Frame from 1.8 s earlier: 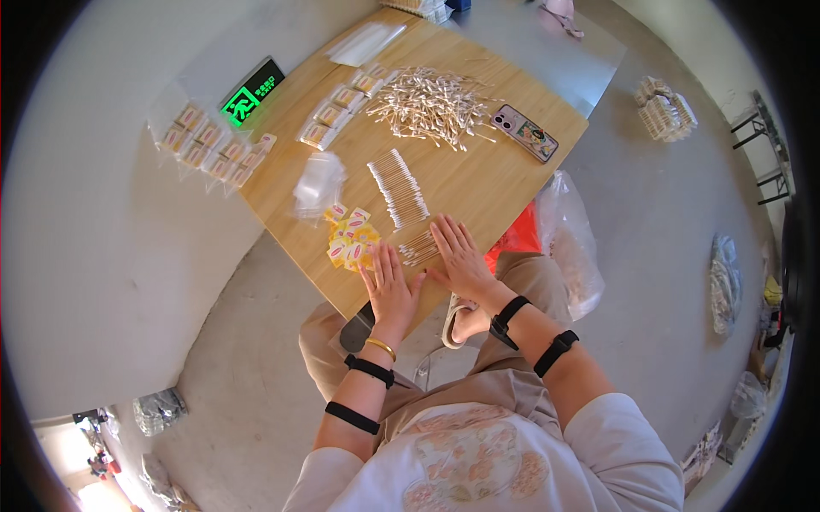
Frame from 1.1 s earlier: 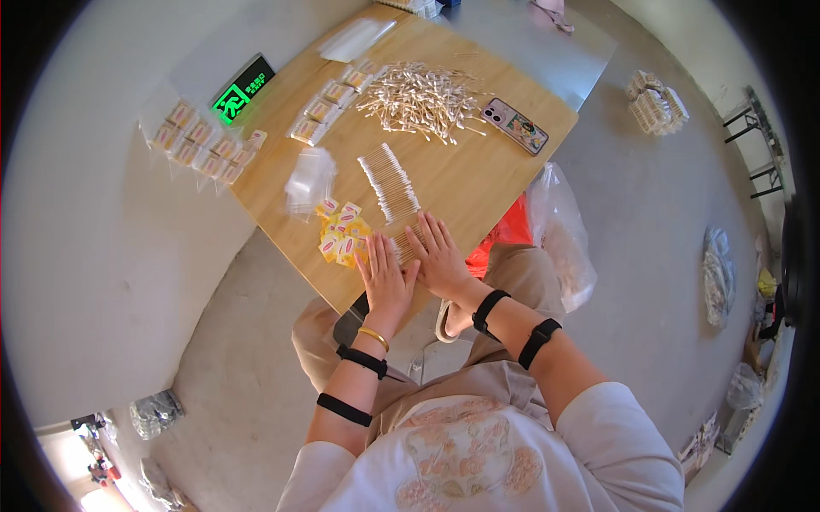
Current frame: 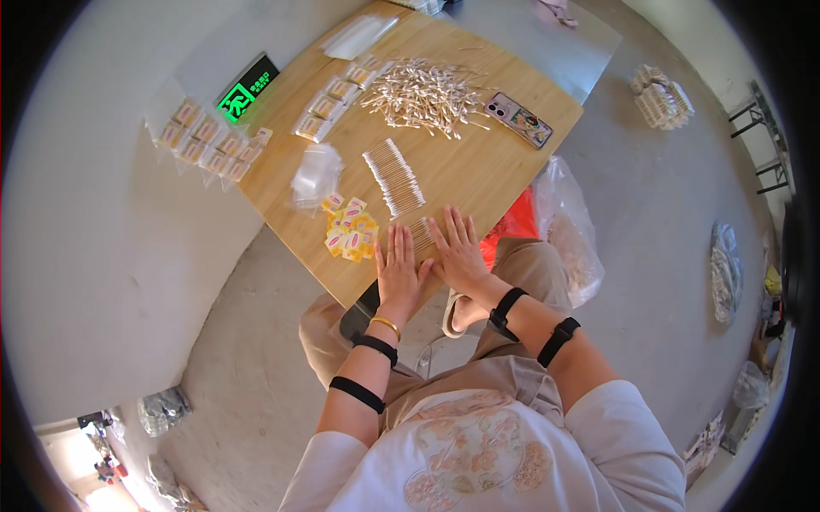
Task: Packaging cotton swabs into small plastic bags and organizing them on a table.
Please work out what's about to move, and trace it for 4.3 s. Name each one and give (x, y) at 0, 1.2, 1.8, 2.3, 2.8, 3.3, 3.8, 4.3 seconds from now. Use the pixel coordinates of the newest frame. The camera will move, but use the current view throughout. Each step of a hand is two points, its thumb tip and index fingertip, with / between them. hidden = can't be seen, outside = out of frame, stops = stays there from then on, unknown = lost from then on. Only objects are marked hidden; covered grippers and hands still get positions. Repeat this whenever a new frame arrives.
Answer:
left hand: (431, 260)/(404, 227) (419, 266)/(386, 237) (434, 264)/(397, 232) (409, 264)/(386, 236) (410, 262)/(391, 235) (410, 262)/(391, 233) (425, 265)/(408, 235) (414, 265)/(394, 246)
right hand: (430, 261)/(433, 217) (424, 256)/(426, 216) (424, 264)/(427, 220) (405, 265)/(410, 220) unknown

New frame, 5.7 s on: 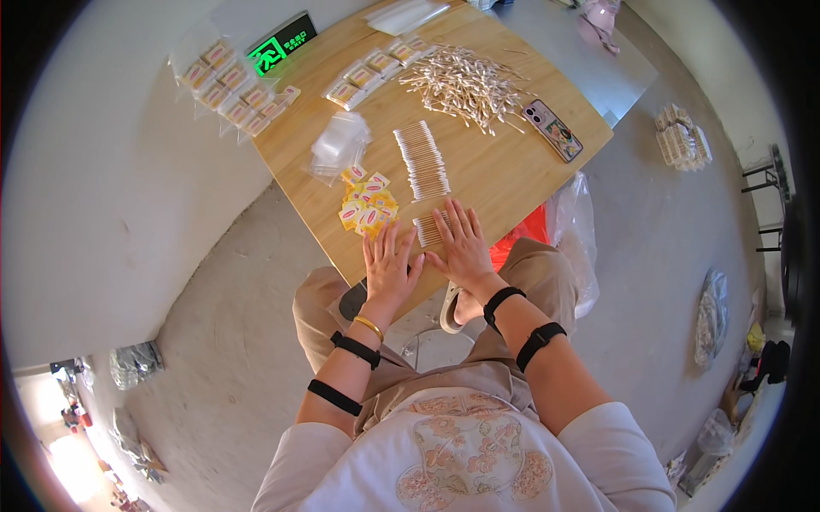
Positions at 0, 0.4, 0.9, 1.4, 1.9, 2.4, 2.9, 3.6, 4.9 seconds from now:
small yellow and pink label: hidden hidden hidden hidden (366, 217) (366, 217) (348, 215) (350, 214) (371, 246)
left hand: (421, 256)/(413, 229) (420, 258)/(412, 233) (422, 260)/(413, 236) (424, 264)/(413, 239) (423, 269)/(413, 244) (425, 271)/(414, 245) (372, 230)/(352, 214) (367, 220)/(353, 216) (360, 241)/(363, 234)

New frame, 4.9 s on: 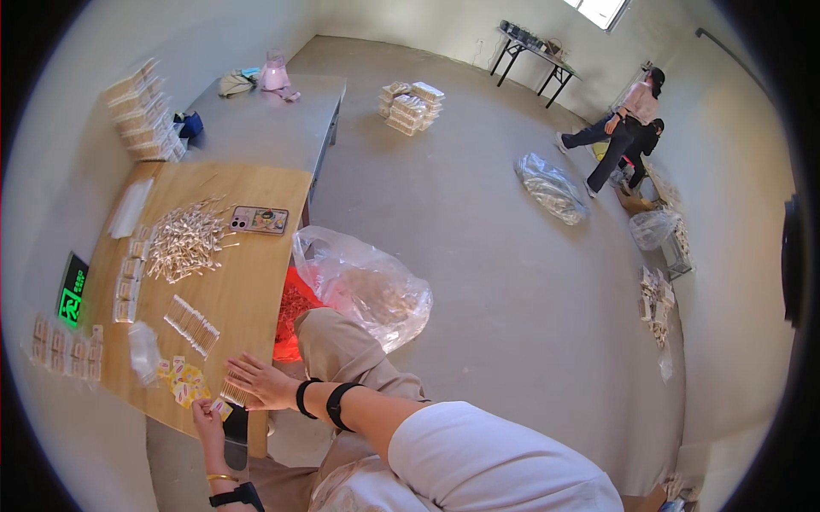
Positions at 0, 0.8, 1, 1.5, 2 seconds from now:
small yellow and pink label: (220, 408) (231, 388) (231, 391) (233, 396) (237, 395)
left hand: (212, 410)/(209, 404) (222, 387)/(213, 384) (224, 384)/(215, 379) (226, 383)/(219, 384) (224, 380)/(220, 384)

